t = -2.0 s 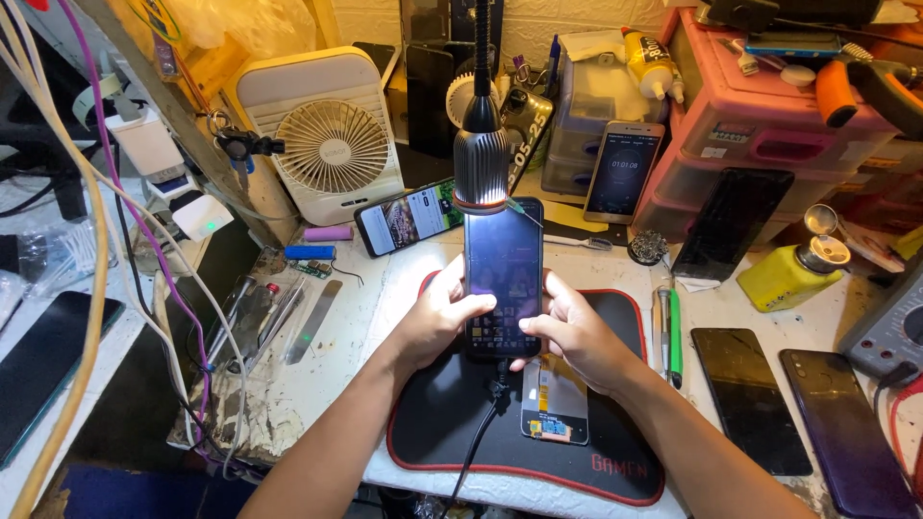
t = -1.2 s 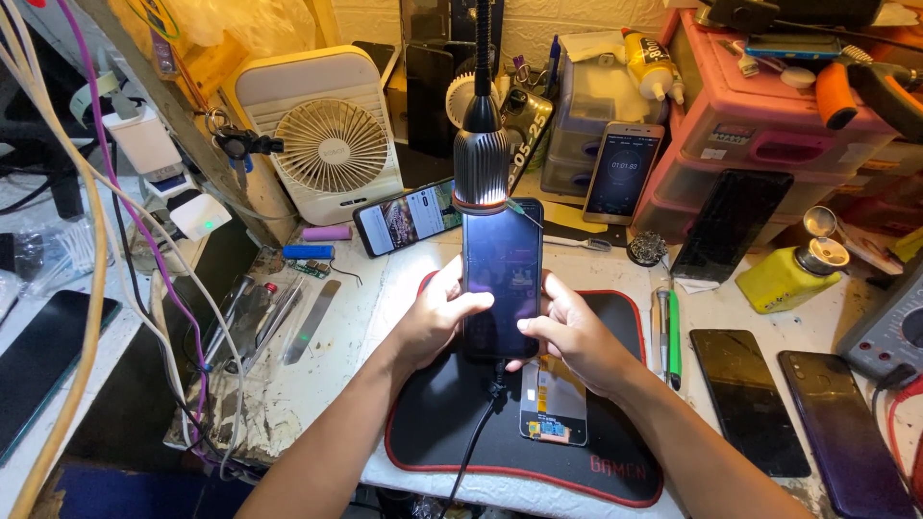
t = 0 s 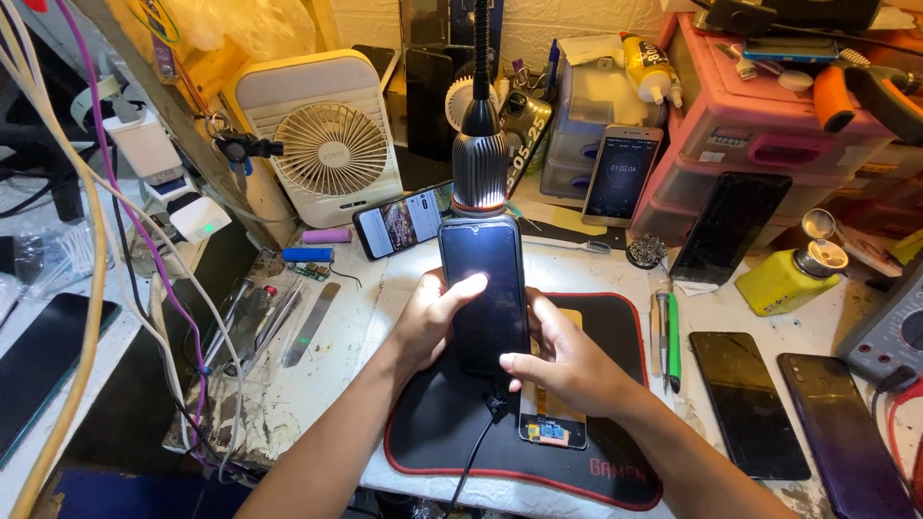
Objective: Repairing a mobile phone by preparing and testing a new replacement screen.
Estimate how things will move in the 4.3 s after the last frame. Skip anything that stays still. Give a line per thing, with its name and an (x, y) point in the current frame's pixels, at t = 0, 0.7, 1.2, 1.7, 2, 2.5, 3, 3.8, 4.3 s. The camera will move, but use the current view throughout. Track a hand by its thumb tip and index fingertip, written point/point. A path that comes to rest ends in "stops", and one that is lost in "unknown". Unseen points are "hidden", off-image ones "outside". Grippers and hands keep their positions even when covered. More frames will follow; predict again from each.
dark smartphone with charging cable: (485, 296) (503, 289) stops
left hand: (488, 271)/(502, 272) (486, 310)/(503, 271) (481, 299)/(505, 260) (494, 318)/(501, 254) (501, 327)/(497, 252) (504, 322)/(491, 245) (493, 317)/(490, 242) stops
right hand: (498, 362)/(500, 285) (515, 327)/(504, 283) (516, 330)/(507, 282) (516, 332)/(503, 281) (515, 331)/(502, 279) (511, 317)/(500, 280) (503, 334)/(498, 285) (520, 308)/(505, 282) (504, 337)/(503, 292)

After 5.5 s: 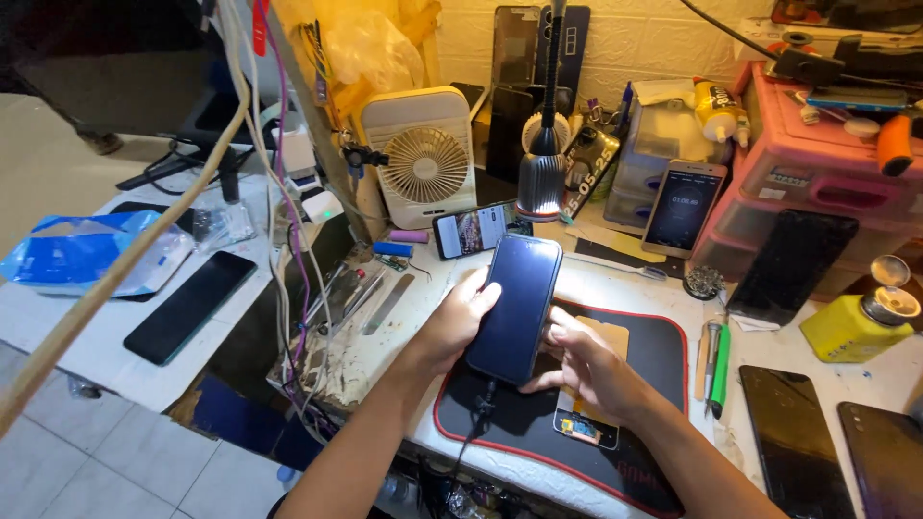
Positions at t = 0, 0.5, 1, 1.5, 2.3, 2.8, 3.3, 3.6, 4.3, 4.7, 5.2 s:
dark smartphone with charging cable: (515, 308) (377, 319) stops
replacement phone screen with flex cable: (588, 392) (588, 392) (588, 392) (588, 392) (588, 392) (588, 392) (591, 378) (586, 353) (582, 332) (602, 306) (580, 315)
left hand: (506, 280)/(513, 258) (365, 292)/(361, 287) (482, 459)/(492, 429) (599, 493)/(619, 446) (646, 507)/(671, 473) unknown
right hand: (550, 328)/(520, 302) (557, 326)/(537, 318) (573, 311)/(552, 304) (577, 308)/(560, 301) (591, 300)/(574, 294) (610, 321)/(610, 303) (593, 397)/(616, 328) (588, 360)/(625, 300) (584, 321)/(621, 282) (599, 291)/(624, 240) (588, 299)/(605, 245)

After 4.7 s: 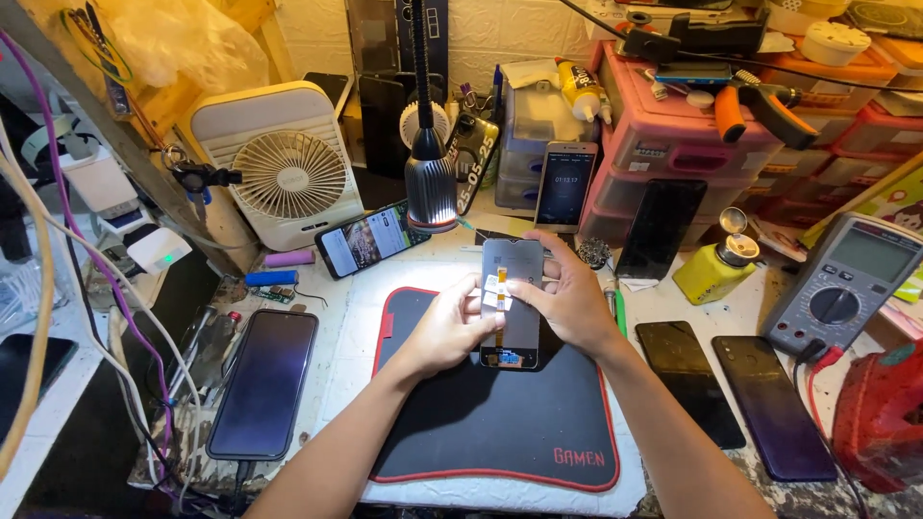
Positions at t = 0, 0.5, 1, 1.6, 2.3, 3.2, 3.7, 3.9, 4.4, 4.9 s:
replacement phone screen with flex cable: (512, 303) (493, 318) (506, 290) (493, 309) (485, 308) (514, 393) (515, 340) (501, 301) (509, 315) (510, 314)
left hand: (507, 321)/(509, 284) (488, 285)/(502, 288) (494, 303)/(498, 286) (491, 279)/(506, 298) (479, 281)/(481, 318) (533, 384)/(515, 393) (521, 323)/(522, 335) (503, 285)/(512, 291) (508, 298)/(518, 297) (507, 299)/(517, 296)
right hand: (507, 289)/(521, 232) (498, 300)/(504, 242) (518, 273)/(537, 234) (501, 286)/(515, 240) (493, 295)/(506, 248) (630, 48)/(657, 42) (608, 49)/(637, 24) (548, 203)/(557, 162) (531, 277)/(521, 244) (543, 270)/(523, 246)

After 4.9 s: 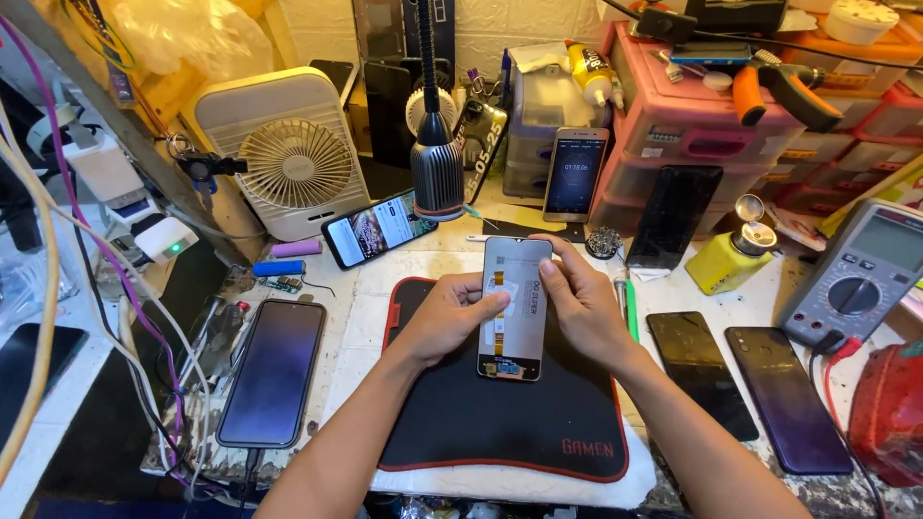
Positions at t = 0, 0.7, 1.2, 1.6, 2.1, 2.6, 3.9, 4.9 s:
replacement phone screen with flex cable: (513, 307) (484, 270) (505, 261) (498, 265) (482, 273) (473, 278) (497, 310) (500, 311)
left hand: (510, 291)/(520, 289) (476, 251)/(483, 250) (509, 283)/(508, 253) (499, 272)/(499, 258) (477, 262)/(483, 269) (465, 254)/(471, 265) (497, 293)/(505, 290) (502, 296)/(501, 313)
right hand: (547, 262)/(526, 238) (476, 327)/(484, 295) (495, 298)/(500, 303) (488, 302)/(493, 308) (480, 314)/(487, 317) (471, 319)/(483, 325) (522, 284)/(526, 252) (515, 287)/(517, 290)

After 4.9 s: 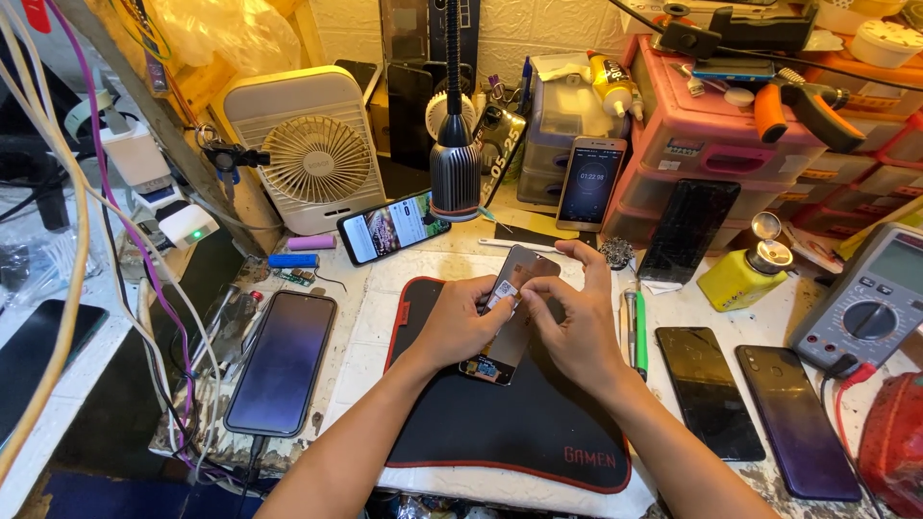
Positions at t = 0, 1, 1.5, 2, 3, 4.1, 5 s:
left hand: (512, 299)/(510, 316) (514, 309)/(515, 312) (511, 302)/(516, 306) (510, 301)/(515, 307) (508, 292)/(524, 298) stops
right hand: (526, 291)/(527, 294) (529, 284)/(534, 286) (525, 292)/(529, 294) (520, 293)/(527, 295) (543, 292)/(512, 278) (532, 298)/(514, 282) (528, 300)/(510, 286)

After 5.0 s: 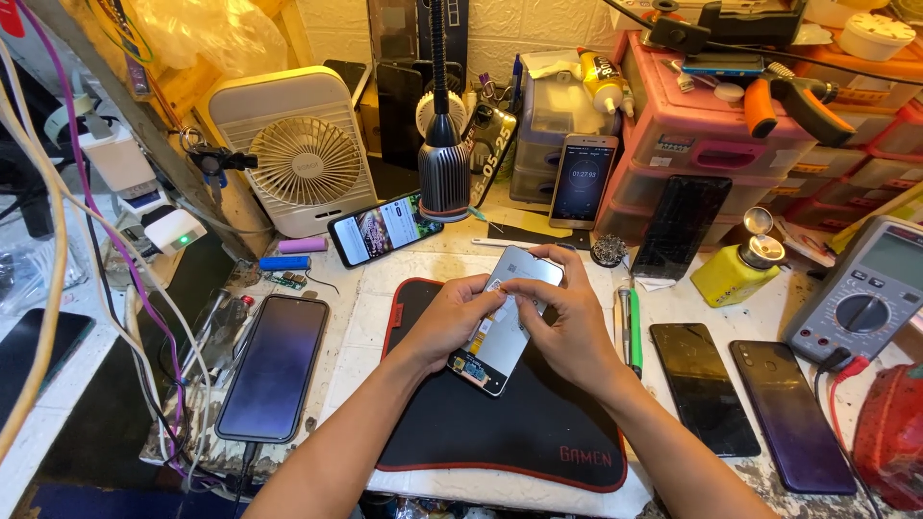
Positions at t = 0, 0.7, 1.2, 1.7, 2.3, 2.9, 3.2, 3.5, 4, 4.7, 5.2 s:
left hand: (506, 294)/(522, 296) (505, 292)/(519, 300) (505, 292)/(517, 302) (504, 291)/(514, 303) (501, 289)/(511, 308) (507, 293)/(513, 311) (507, 293)/(507, 314) (509, 299)/(509, 317) (508, 298)/(507, 317) (509, 299)/(504, 321) (505, 294)/(494, 320)
right hand: (521, 299)/(503, 285) (520, 300)/(507, 277) (518, 305)/(505, 280) (517, 306)/(504, 281) (514, 307)/(502, 280) (523, 294)/(515, 284) (520, 291)/(517, 286) (524, 289)/(520, 288) (519, 294)/(518, 293) (522, 292)/(522, 290) (515, 298)/(514, 295)

